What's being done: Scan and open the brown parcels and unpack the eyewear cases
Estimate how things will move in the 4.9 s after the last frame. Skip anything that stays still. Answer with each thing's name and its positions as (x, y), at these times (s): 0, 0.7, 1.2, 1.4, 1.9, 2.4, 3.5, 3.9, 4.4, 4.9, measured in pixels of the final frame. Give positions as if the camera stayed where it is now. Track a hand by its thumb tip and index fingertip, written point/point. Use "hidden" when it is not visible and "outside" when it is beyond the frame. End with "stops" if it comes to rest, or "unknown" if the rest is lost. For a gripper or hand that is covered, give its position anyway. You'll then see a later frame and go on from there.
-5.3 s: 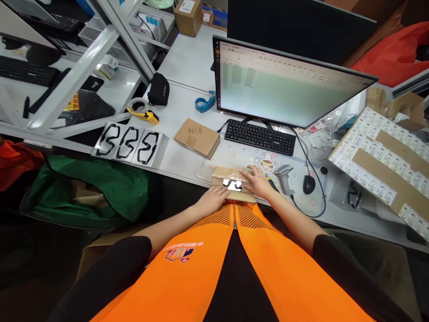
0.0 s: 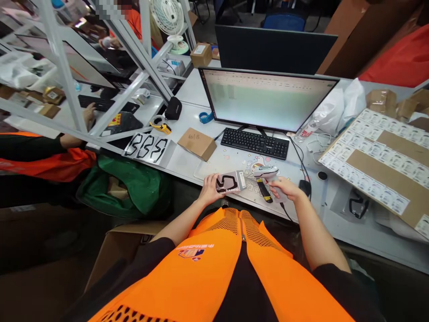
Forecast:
brown parcel with handwriting: (197, 144) (197, 144) (197, 144) (197, 144) (189, 133) (202, 165) (220, 182) (224, 180) (218, 180) (217, 166)
white eyewear case with black print: (230, 182) (181, 165) (173, 154) (172, 154) (170, 154) (167, 155) (169, 152) stops
gray barcode scanner: (269, 175) (277, 182) (276, 184) (275, 183) (276, 183) (277, 183) (278, 182) stops
left hand: (225, 193)/(221, 175) (181, 174)/(168, 164) (179, 162)/(164, 156) (182, 147)/(166, 140) (192, 136)/(175, 126) (194, 176)/(185, 152) unknown
right hand: (268, 184)/(268, 184) (273, 188)/(280, 187) (271, 190)/(281, 187) (270, 190)/(281, 186) (273, 188)/(283, 183) (263, 161)/(268, 153) (271, 187)/(278, 182) (266, 189)/(274, 184) (277, 189)/(287, 185) (276, 188)/(286, 184)

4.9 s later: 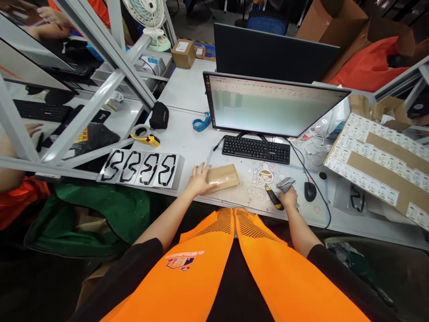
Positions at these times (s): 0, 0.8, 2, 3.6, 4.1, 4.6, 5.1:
yellow and black utility knife: (273, 197) (273, 197) (273, 197) (273, 197) (273, 197) (271, 189) (263, 193)
left hand: (216, 184)/(210, 166) (219, 187)/(219, 166) (218, 200)/(216, 177) (217, 192)/(220, 172) stops
right hand: (282, 192)/(289, 187) (281, 194)/(289, 188) (283, 196)/(287, 194) (280, 183)/(287, 173) (270, 165)/(273, 160) (265, 184)/(266, 179) (260, 181)/(256, 182)

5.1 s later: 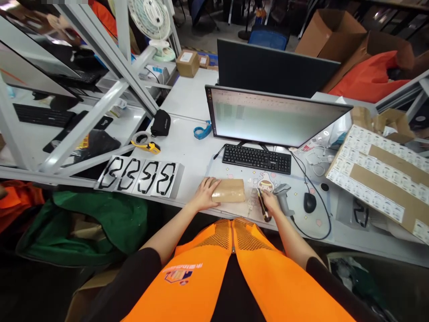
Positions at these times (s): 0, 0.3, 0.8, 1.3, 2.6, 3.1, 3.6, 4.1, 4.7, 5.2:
brown parcel with handwriting: (227, 191) (227, 192) (228, 194) (231, 200) (227, 203) stops
yellow and black utility knife: (263, 205) (257, 197) (258, 209) (261, 220) (256, 225) (256, 210) (256, 212) (259, 201) (267, 201) (272, 202)
left hand: (218, 204)/(220, 181) (219, 205)/(221, 181) (219, 207)/(222, 182) (229, 219)/(233, 204) (223, 192)/(214, 191) (222, 190)/(215, 190) (222, 190)/(215, 190) (205, 189)/(208, 186) (202, 195)/(205, 191) (217, 199)/(221, 188)
right hand: (260, 192)/(256, 192) (247, 185)/(248, 189) (247, 203)/(243, 198) (252, 203)/(249, 201) (248, 217)/(245, 217) (244, 197)/(242, 194) (245, 201)/(244, 203) (249, 200)/(251, 199) unknown

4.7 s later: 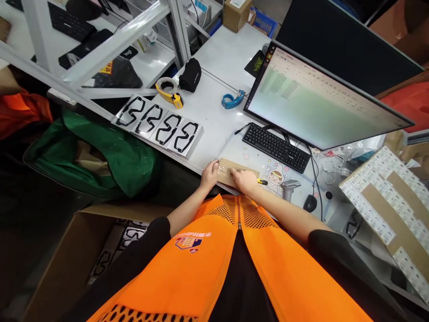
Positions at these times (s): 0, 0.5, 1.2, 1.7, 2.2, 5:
left hand: (216, 164)/(219, 161) (230, 172)/(237, 164) (239, 159)/(233, 161) (239, 157)/(239, 154) (217, 176)/(229, 179) unknown

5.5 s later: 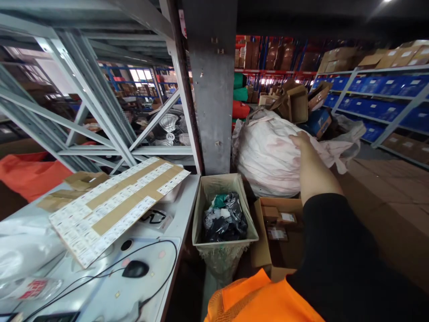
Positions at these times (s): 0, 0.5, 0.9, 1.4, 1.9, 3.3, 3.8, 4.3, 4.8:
gray barcode scanner: outside outside outside outside outside (113, 321) (117, 321) outside outside
right hand: (289, 130)/(294, 134) (185, 242)/(185, 239) outside outside unknown

